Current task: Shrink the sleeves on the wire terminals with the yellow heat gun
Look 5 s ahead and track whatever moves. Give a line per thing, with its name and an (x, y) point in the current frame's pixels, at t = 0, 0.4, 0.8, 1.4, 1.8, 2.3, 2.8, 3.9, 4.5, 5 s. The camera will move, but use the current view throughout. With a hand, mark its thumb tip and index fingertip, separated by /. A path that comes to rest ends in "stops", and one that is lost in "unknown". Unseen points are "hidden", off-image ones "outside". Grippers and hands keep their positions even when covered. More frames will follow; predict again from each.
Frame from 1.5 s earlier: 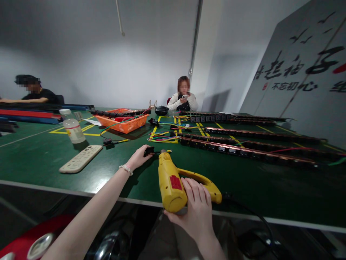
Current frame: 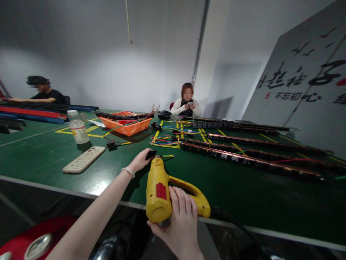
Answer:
yellow heat gun: (160, 192) (170, 191) (179, 187) (184, 185) (176, 190) (168, 195) (183, 184) (169, 192) (186, 184) (176, 189)
right hand: (150, 218)/(171, 188) (163, 218)/(180, 187) (173, 209)/(189, 183) (176, 205)/(195, 184) (168, 214)/(187, 189) (160, 222)/(178, 191) (176, 205)/(193, 182) (161, 220)/(179, 189) (178, 204)/(195, 181) (168, 215)/(186, 186)

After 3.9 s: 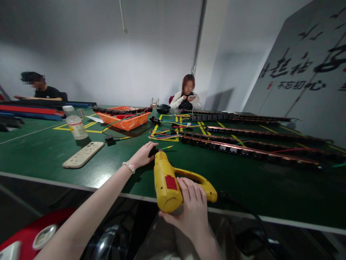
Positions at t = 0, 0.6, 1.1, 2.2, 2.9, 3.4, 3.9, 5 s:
yellow heat gun: (168, 183) (184, 175) (175, 180) (187, 175) (178, 177) (167, 184) (181, 176) (172, 181)
right hand: (161, 209)/(178, 180) (177, 194)/(194, 172) (168, 204)/(184, 177) (203, 187)/(208, 176) (193, 193)/(202, 181) (186, 197)/(192, 182) (197, 189)/(204, 177) (191, 194)/(195, 181)

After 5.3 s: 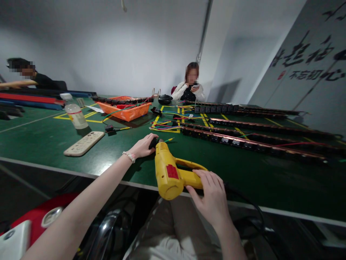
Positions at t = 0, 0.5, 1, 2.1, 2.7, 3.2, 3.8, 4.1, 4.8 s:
yellow heat gun: (169, 173) (182, 163) (176, 167) (182, 164) (176, 171) (177, 171) (182, 162) (181, 162) (191, 172)
small black connector with short wires: (154, 142) (153, 143) (153, 142) (153, 141) (153, 140) (153, 140) (146, 137) (133, 133) (135, 134)
left hand: (153, 149)/(159, 138) (154, 148)/(159, 138) (155, 145)/(159, 138) (155, 144)/(159, 138) (156, 141)/(159, 134) (157, 142)/(159, 134) (151, 139)/(151, 134) (138, 130)/(136, 130) (112, 126)/(111, 126)
right hand: (189, 184)/(193, 172) (199, 177)/(205, 167) (194, 181)/(200, 171) (199, 176)/(204, 166) (193, 183)/(199, 172) (193, 181)/(199, 170) (195, 174)/(204, 166) (195, 174)/(204, 166) (214, 172)/(213, 173)

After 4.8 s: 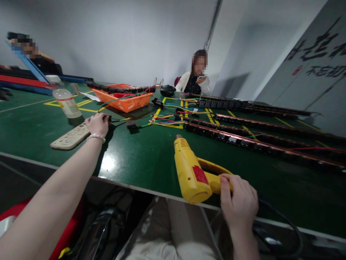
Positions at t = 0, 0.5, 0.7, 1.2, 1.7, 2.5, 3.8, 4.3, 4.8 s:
yellow heat gun: (194, 175) (206, 180) (213, 180) (210, 178) (211, 178) (180, 180) (192, 176) (179, 179) (198, 175)
small black connector with short wires: (107, 120) (136, 120) (162, 137) (169, 137) (167, 138) (167, 137) (165, 137) stops
left hand: (107, 117)/(107, 117) (138, 117)/(139, 118) (162, 131)/(163, 132) (171, 138)/(173, 134) (168, 141)/(172, 132) (164, 140)/(171, 132) stops
right hand: (222, 179)/(220, 178) (243, 180)/(235, 183) (252, 182)/(242, 185) (237, 181)/(230, 180) (240, 187)/(233, 184) (206, 182)/(200, 181) (214, 181)/(213, 188) (200, 181)/(199, 185) (220, 180)/(218, 183)

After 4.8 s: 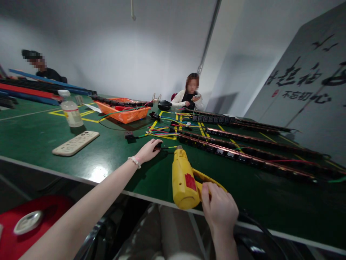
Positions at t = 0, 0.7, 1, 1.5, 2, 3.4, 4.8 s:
yellow heat gun: (186, 181) (166, 186) (170, 187) (189, 184) (187, 184) (190, 185) (182, 187)
right hand: (204, 185)/(204, 188) (184, 188)/(185, 190) (191, 187)/(188, 187) (212, 188)/(208, 186) (210, 189)/(206, 187) (215, 190)/(209, 186) (209, 191)/(202, 187)

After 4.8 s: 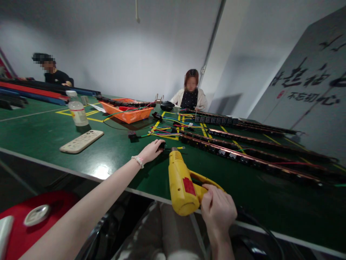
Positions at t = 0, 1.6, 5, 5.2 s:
yellow heat gun: (184, 186) hidden (189, 195) (189, 195)
small black connector with short wires: (161, 146) (132, 133) (136, 130) (136, 130)
long black socket strip with red and green wires: (262, 156) (262, 156) (265, 112) hidden
long black socket strip with copper rails: (244, 160) (244, 160) (231, 157) (226, 152)
left hand: (161, 150)/(166, 143) (132, 136)/(130, 135) (224, 94)/(218, 82) unknown

